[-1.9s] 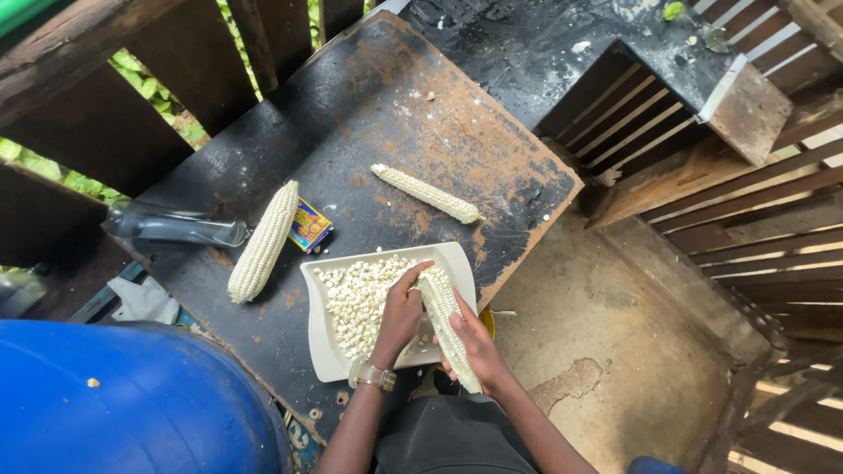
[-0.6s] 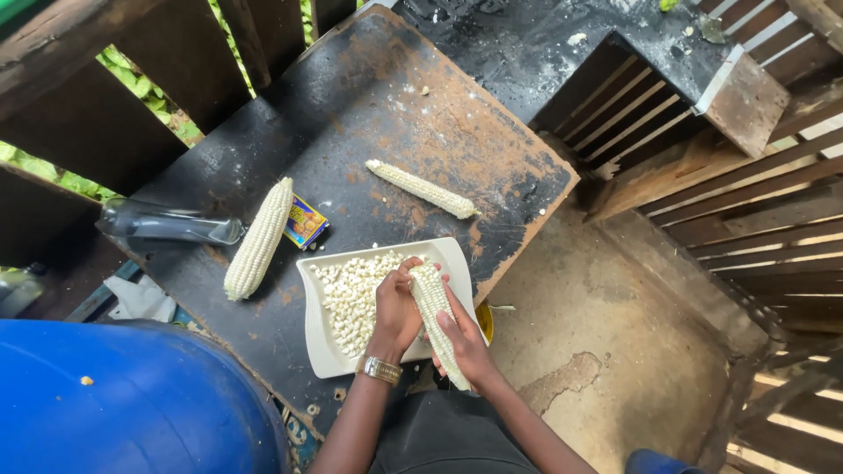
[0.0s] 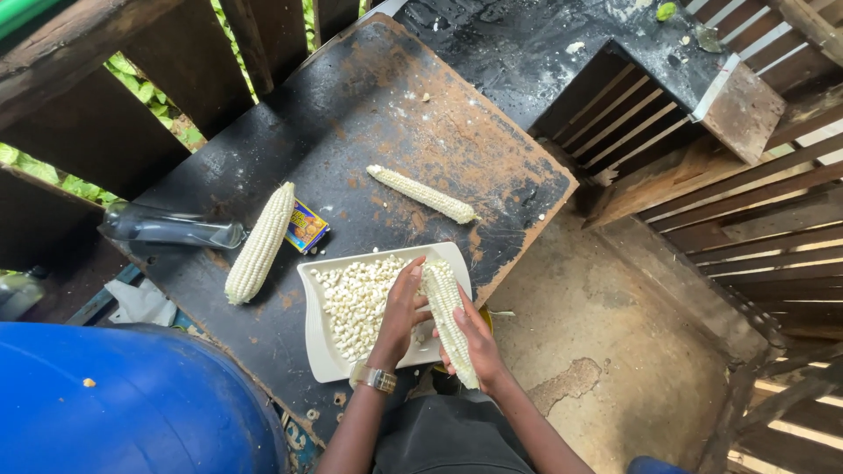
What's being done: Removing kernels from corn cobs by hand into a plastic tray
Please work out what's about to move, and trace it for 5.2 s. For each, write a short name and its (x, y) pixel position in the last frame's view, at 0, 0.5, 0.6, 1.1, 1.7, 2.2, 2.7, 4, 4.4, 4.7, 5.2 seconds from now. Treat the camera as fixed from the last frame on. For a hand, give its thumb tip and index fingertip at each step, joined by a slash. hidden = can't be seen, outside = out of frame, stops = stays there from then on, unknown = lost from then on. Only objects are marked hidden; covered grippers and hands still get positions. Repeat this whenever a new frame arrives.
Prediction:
partly shelled white corn cob: (449, 323) (452, 314) (452, 315) (444, 311) (451, 305) (448, 302) (446, 300) (449, 280) (448, 274) (442, 271) (449, 269)
left hand: (420, 271)/(430, 257) (441, 286)/(431, 271) (439, 286)/(430, 271) (416, 290)/(424, 275) (417, 278)/(426, 267) (434, 284)/(430, 267) (422, 284)/(434, 269) (436, 286)/(432, 262) (435, 287)/(433, 265) (431, 284)/(431, 265) (419, 277)/(429, 256)
right hand: (455, 311)/(456, 283) (453, 301)/(466, 273) (452, 301)/(466, 272) (439, 300)/(455, 270) (455, 293)/(464, 267) (450, 291)/(462, 267) (451, 287)/(457, 265) (459, 275)/(475, 260) (448, 276)/(471, 256) (444, 273)/(466, 250) (457, 268)/(476, 246)

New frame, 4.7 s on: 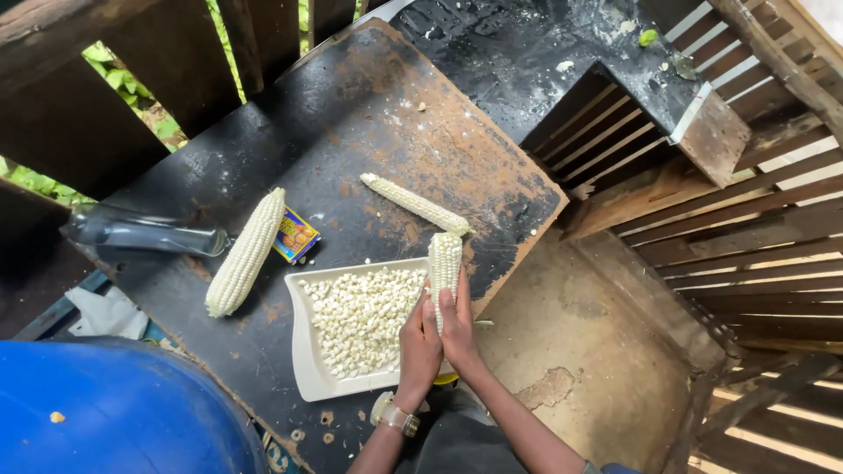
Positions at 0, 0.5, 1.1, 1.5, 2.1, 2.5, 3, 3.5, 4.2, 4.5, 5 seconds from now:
partly shelled white corn cob: (441, 288) (449, 287) (448, 292) (455, 289) (474, 294) (480, 303) (476, 297) (483, 294) (399, 302) (394, 306) (447, 287)
left hand: (431, 303)/(429, 282) (421, 296)/(428, 273) (433, 298)/(431, 289) (413, 303)/(409, 309) (422, 309)/(424, 288) (445, 316)/(444, 302) (428, 309)/(443, 305) (442, 318)/(449, 301) (390, 274)/(385, 264) (369, 275)/(381, 282) (421, 311)/(430, 282)
right hand: (444, 291)/(463, 266) (458, 287)/(474, 263) (455, 298)/(448, 275) (460, 295)/(458, 276) (475, 311)/(485, 268) (513, 277)/(506, 267) (483, 264)/(489, 261) (509, 256)/(505, 248) (425, 320)/(421, 307) (412, 336)/(421, 304) (486, 270)/(481, 252)

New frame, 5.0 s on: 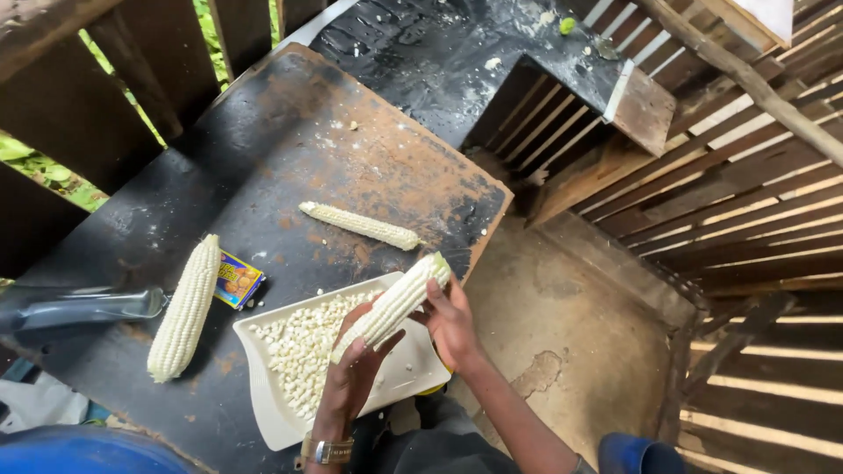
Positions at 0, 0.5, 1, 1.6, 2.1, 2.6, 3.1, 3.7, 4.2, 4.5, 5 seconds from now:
partly shelled white corn cob: (393, 307) (362, 310) (347, 324) (334, 333) (335, 336) (335, 340) (329, 334) (325, 344) (341, 343) (339, 349) (344, 357)
left hand: (365, 339)/(374, 306) (336, 327)/(327, 288) (340, 305)/(322, 290) (339, 310)/(328, 304) (336, 325)/(323, 318) (333, 330)/(316, 321) (335, 325)/(321, 312) (338, 320)/(317, 309) (329, 308)/(338, 314) (339, 321)/(329, 315) (341, 332)/(326, 320)
right hand: (428, 283)/(425, 263) (409, 297)/(406, 309) (376, 337)/(360, 322) (362, 357)/(360, 330) (363, 347)/(354, 331) (380, 334)/(362, 339) (360, 358)/(352, 335) (361, 363)/(354, 341) (348, 338)/(343, 326) (357, 337)/(340, 334) (363, 332)/(347, 339)

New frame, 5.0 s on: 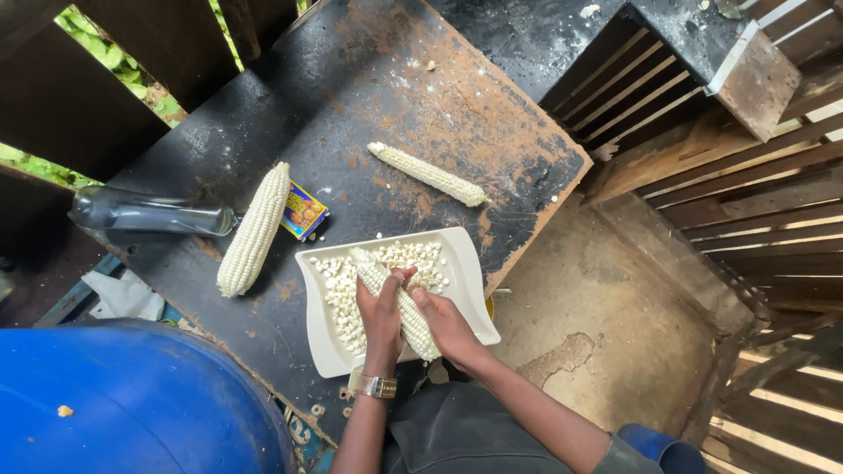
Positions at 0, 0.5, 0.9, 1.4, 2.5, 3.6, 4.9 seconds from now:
partly shelled white corn cob: (398, 304) (389, 291) (397, 292) (384, 293) (379, 291) (364, 286) (393, 305)
left hand: (400, 279)/(385, 265) (392, 263)/(377, 251) (398, 269)/(381, 255) (390, 264)/(372, 251) (373, 262)/(360, 251) (357, 250)/(351, 241) (383, 258)/(373, 255)
right hand: (419, 282)/(401, 287) (419, 295)/(407, 290) (437, 278)/(427, 288) (426, 300)/(413, 293) (436, 288)/(414, 283) (415, 317)/(407, 301) (412, 295)/(400, 289)

